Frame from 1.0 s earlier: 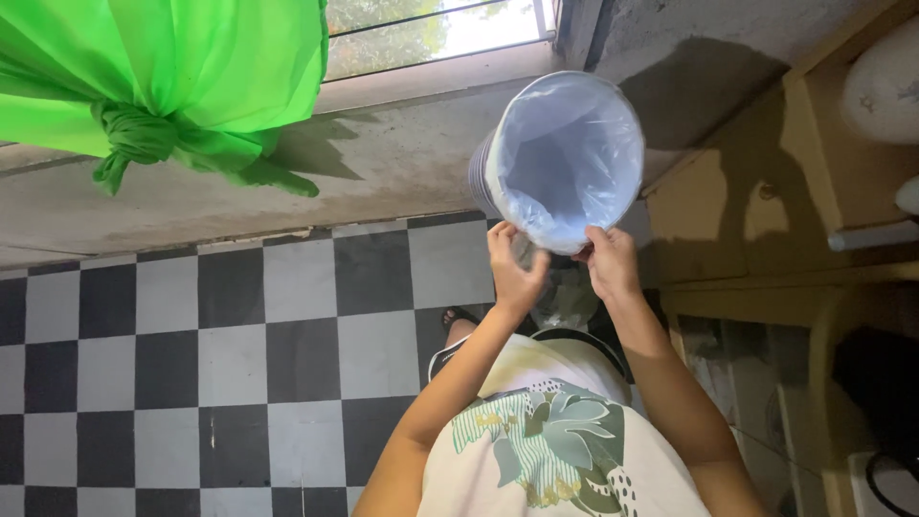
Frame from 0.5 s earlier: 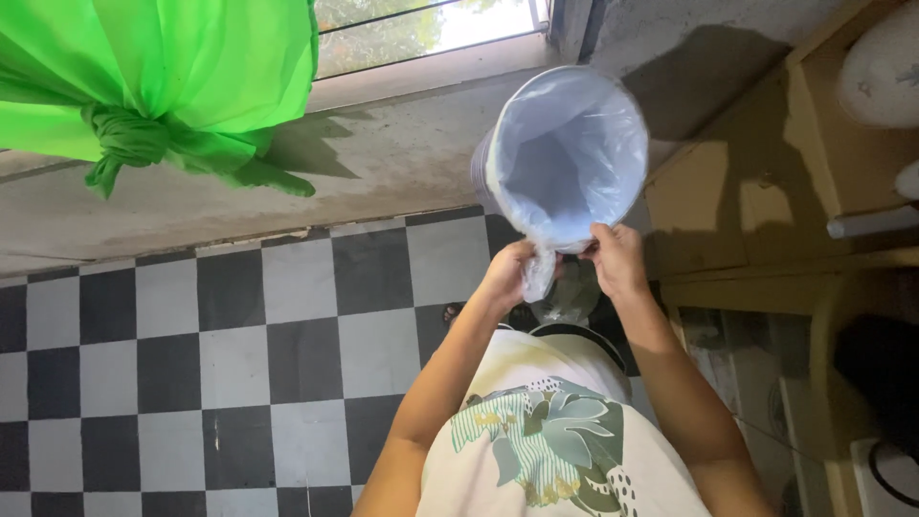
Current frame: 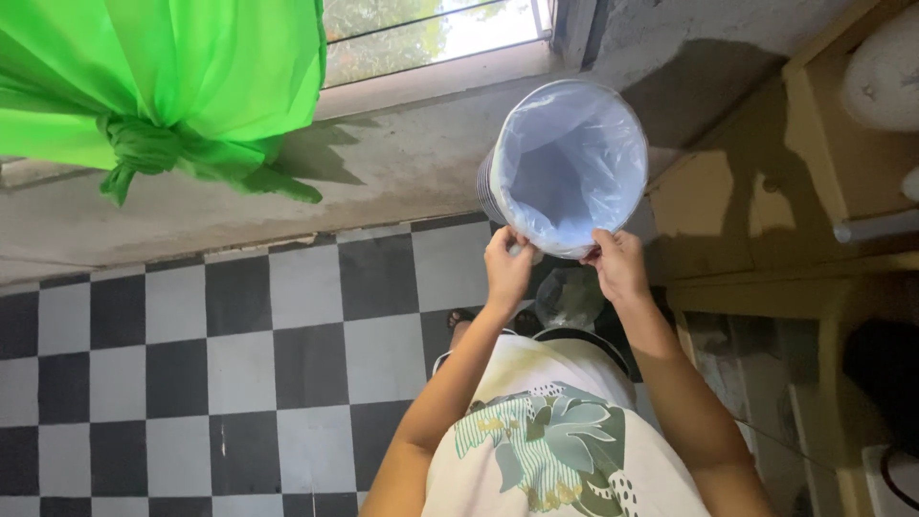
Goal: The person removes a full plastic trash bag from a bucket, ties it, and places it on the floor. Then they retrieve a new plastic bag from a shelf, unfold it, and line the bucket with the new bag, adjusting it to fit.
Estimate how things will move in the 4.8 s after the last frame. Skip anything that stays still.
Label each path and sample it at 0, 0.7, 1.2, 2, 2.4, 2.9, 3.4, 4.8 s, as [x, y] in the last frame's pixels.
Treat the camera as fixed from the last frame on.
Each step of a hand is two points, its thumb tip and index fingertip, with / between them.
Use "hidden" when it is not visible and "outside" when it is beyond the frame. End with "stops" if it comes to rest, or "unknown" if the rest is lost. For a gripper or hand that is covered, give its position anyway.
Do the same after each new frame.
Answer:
striped bucket: [563, 168] [564, 161] [580, 152] [590, 152] [572, 156] [557, 161] [587, 151] [558, 147]
translucent plastic bag liner: [570, 169] [586, 164] [595, 156] [597, 156] [591, 159] [584, 167] [589, 156] [576, 148]
left hand: [533, 240]/[532, 236] [537, 250]/[547, 245] [516, 229]/[531, 200] [541, 229]/[542, 246] [541, 227]/[551, 241] [539, 246]/[552, 235] [519, 230]/[527, 222] [530, 226]/[530, 224]
right hand: [594, 231]/[587, 236] [607, 225]/[601, 225] [598, 227]/[593, 225] [608, 227]/[602, 229] [600, 229]/[591, 230] [596, 231]/[589, 232] [599, 228]/[592, 236] [598, 215]/[592, 215]

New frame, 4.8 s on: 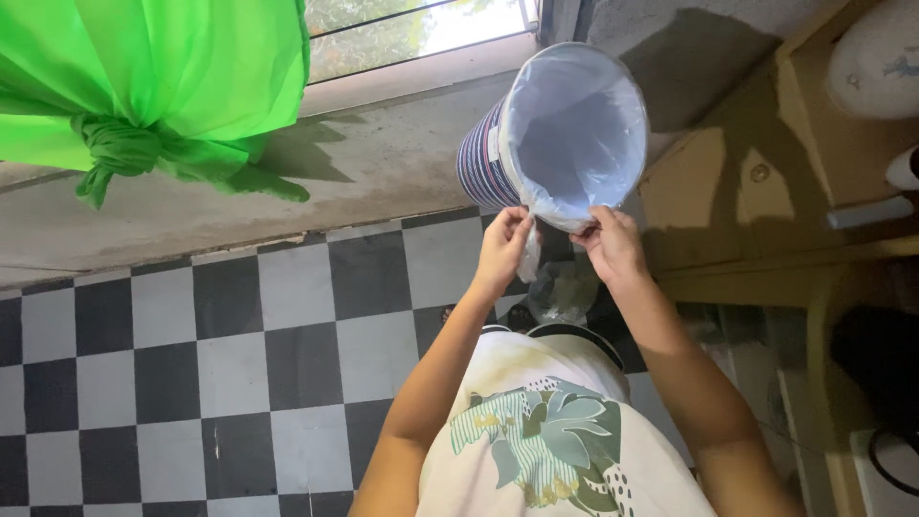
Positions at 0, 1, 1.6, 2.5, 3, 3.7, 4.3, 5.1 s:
striped bucket: [554, 139] [568, 141] [542, 146] [537, 166] [545, 171] [531, 168] [523, 171] [557, 173]
translucent plastic bag liner: [573, 141] [575, 143] [608, 161] [562, 168] [564, 174] [561, 171] [561, 170] [574, 174]
left hand: [527, 220]/[526, 217] [511, 233]/[521, 209] [552, 257]/[555, 269] [516, 235]/[515, 225] [518, 247]/[517, 219] [523, 238]/[531, 230] [532, 248]/[551, 222] [537, 235]/[536, 224]
right hand: [595, 208]/[589, 208] [598, 209]/[592, 214] [603, 220]/[591, 209] [580, 228]/[575, 226] [577, 230]/[577, 234] [578, 228]/[575, 227] [575, 231]/[568, 229] [591, 232]/[586, 232]

